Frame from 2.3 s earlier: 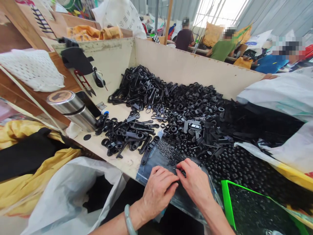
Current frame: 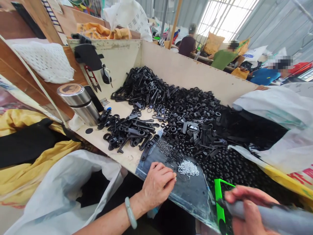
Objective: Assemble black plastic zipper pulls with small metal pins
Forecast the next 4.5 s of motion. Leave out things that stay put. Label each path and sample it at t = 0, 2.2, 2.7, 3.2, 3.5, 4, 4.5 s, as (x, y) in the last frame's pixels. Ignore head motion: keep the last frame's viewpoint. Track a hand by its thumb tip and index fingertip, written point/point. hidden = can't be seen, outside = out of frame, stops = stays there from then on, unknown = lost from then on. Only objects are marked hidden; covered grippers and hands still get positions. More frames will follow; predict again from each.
assembled black plastic zipper pull: (175, 178) (171, 179) (103, 187) (93, 182) hidden hidden hidden
left hand: (174, 180)/(176, 180) (170, 181)/(174, 180) (110, 184)/(111, 177) (95, 181)/(97, 173) (143, 180)/(152, 178) (171, 173)/(178, 170) (174, 167)/(177, 168)

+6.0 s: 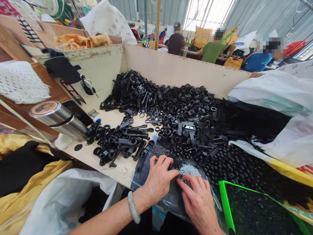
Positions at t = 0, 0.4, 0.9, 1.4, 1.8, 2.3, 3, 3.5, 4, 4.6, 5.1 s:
tiny metal spring: hidden hidden hidden hidden hidden hidden hidden hidden hidden (167, 170) (167, 187)
left hand: (171, 173)/(178, 174) (172, 172)/(177, 173) (176, 176)/(176, 176) (170, 167)/(172, 169) (169, 176)/(167, 178) (145, 156)/(146, 156) (152, 184)/(151, 182) (141, 172)/(145, 171) (162, 162)/(161, 167) (166, 170)/(167, 174) (168, 185)/(168, 192)
right hand: (186, 186)/(176, 179) (192, 188)/(183, 181) (189, 194)/(185, 186) (185, 179)/(182, 179) (184, 190)/(181, 187) (172, 176)/(171, 175) (172, 178)/(170, 177) (165, 171)/(164, 173) (173, 185)/(170, 181) (177, 181)/(175, 179) (174, 186)/(171, 184)

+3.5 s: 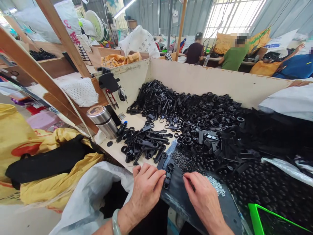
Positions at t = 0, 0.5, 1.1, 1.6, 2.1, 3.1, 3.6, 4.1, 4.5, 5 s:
tiny metal spring: hidden hidden (189, 176) (190, 194) (185, 199) (186, 199) (186, 201) (189, 203) (189, 203) hidden
left hand: (164, 174)/(168, 174) (182, 168)/(181, 173) (188, 177)/(189, 181) (192, 191)/(191, 199) (187, 196)/(183, 194) (189, 197)/(186, 193) (189, 198)/(187, 193) (190, 202)/(187, 182) (190, 203)/(187, 181) (173, 192)/(175, 189)
right hand: (186, 178)/(184, 179) (194, 194)/(190, 189) (200, 190)/(196, 188) (196, 195)/(193, 192) (201, 200)/(196, 193) (192, 200)/(187, 203) (191, 204)/(187, 204) (193, 210)/(190, 203) (192, 209)/(190, 203) (187, 203)/(187, 198)

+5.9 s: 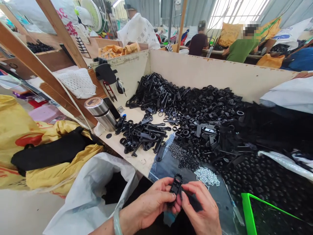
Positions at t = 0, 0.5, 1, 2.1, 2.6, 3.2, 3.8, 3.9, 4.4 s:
black plastic zipper pull body with ring: (176, 186) (176, 190) (177, 190) (176, 190) (174, 186) (170, 172) (175, 184) (174, 184) (176, 187)
flat black plastic cover piece: hidden hidden hidden hidden hidden (185, 185) (175, 198) (175, 198) (177, 200)
left hand: (178, 200)/(180, 184) (180, 206)/(182, 191) (178, 207)/(182, 192) (179, 207)/(179, 191) (177, 200)/(178, 184) (174, 185)/(177, 167) (178, 182)/(180, 178) (178, 183)/(180, 179) (180, 184)/(181, 180)
right hand: (184, 192)/(183, 189) (183, 197)/(178, 191) (183, 203)/(178, 194) (185, 193)/(180, 198) (205, 172)/(197, 166) (190, 179)/(187, 171) (179, 187)/(178, 184) (178, 188)/(178, 184) (181, 192)/(180, 187)

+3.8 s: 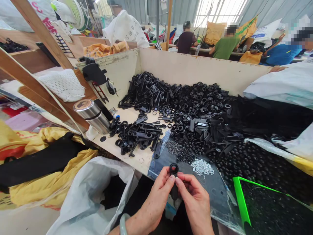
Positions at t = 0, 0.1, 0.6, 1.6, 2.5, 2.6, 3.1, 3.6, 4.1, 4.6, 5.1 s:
black plastic zipper pull body with ring: (174, 178) (173, 178) (174, 180) (176, 173) (174, 171) (176, 171) (177, 173) (180, 172) (177, 179) (176, 174) (177, 176)
flat black plastic cover piece: (175, 190) (175, 190) (176, 192) (180, 183) hidden hidden hidden hidden hidden hidden hidden
small silver metal pin: hidden hidden hidden hidden hidden hidden hidden hidden (205, 178) (193, 179) (191, 178)
left hand: (176, 175)/(177, 171) (176, 176)/(177, 172) (178, 177)/(179, 173) (179, 167)/(183, 169) (165, 174)/(173, 177) (170, 173)/(175, 177) (211, 155)/(210, 157) (190, 171)/(195, 168) (184, 180)/(188, 177) (185, 179)/(191, 179) (186, 179)/(189, 176)
right hand: (177, 180)/(176, 177) (177, 180)/(176, 177) (180, 184)/(178, 180) (178, 191)/(178, 177) (179, 181)/(175, 176) (189, 177)/(185, 172) (202, 191)/(196, 189) (209, 175)/(204, 175) (207, 181)/(205, 180) (196, 180)/(195, 180) (194, 181)/(192, 179)

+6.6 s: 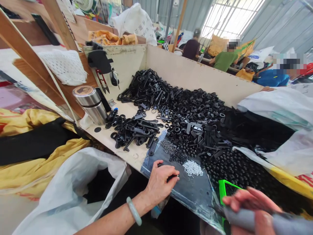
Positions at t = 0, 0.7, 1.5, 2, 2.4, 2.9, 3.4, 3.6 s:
grey electric screwdriver: hidden (229, 183) (209, 173) hidden hidden hidden hidden hidden
black plastic zipper pull body with ring: (171, 176) (173, 178) (173, 177) (119, 178) hidden hidden hidden hidden
left hand: (177, 179)/(180, 177) (178, 179)/(180, 178) (176, 180)/(179, 178) (123, 180)/(126, 175) (137, 169)/(142, 168) (167, 152)/(167, 155) stops

